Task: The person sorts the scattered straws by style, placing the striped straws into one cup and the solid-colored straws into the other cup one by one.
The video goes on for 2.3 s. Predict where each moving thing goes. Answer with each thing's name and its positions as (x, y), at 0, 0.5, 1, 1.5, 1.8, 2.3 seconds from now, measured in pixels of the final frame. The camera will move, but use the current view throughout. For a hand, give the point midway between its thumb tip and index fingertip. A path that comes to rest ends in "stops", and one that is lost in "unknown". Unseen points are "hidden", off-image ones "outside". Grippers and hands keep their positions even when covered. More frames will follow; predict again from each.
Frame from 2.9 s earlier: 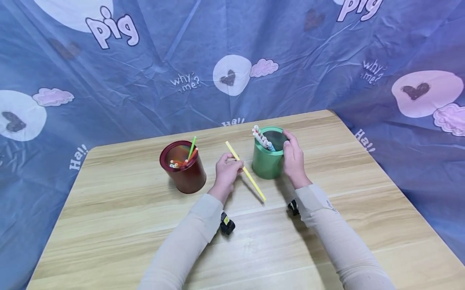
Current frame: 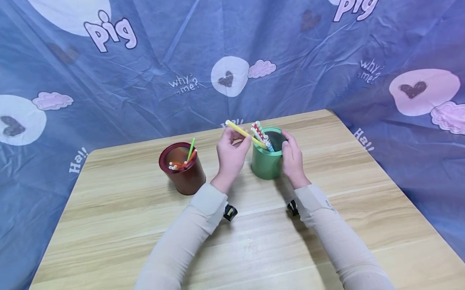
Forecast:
yellow straw: (248, 135) (252, 140) (257, 141) (260, 139) stops
left hand: (251, 133) (256, 137) (263, 139) (268, 140) (267, 140) (262, 135)

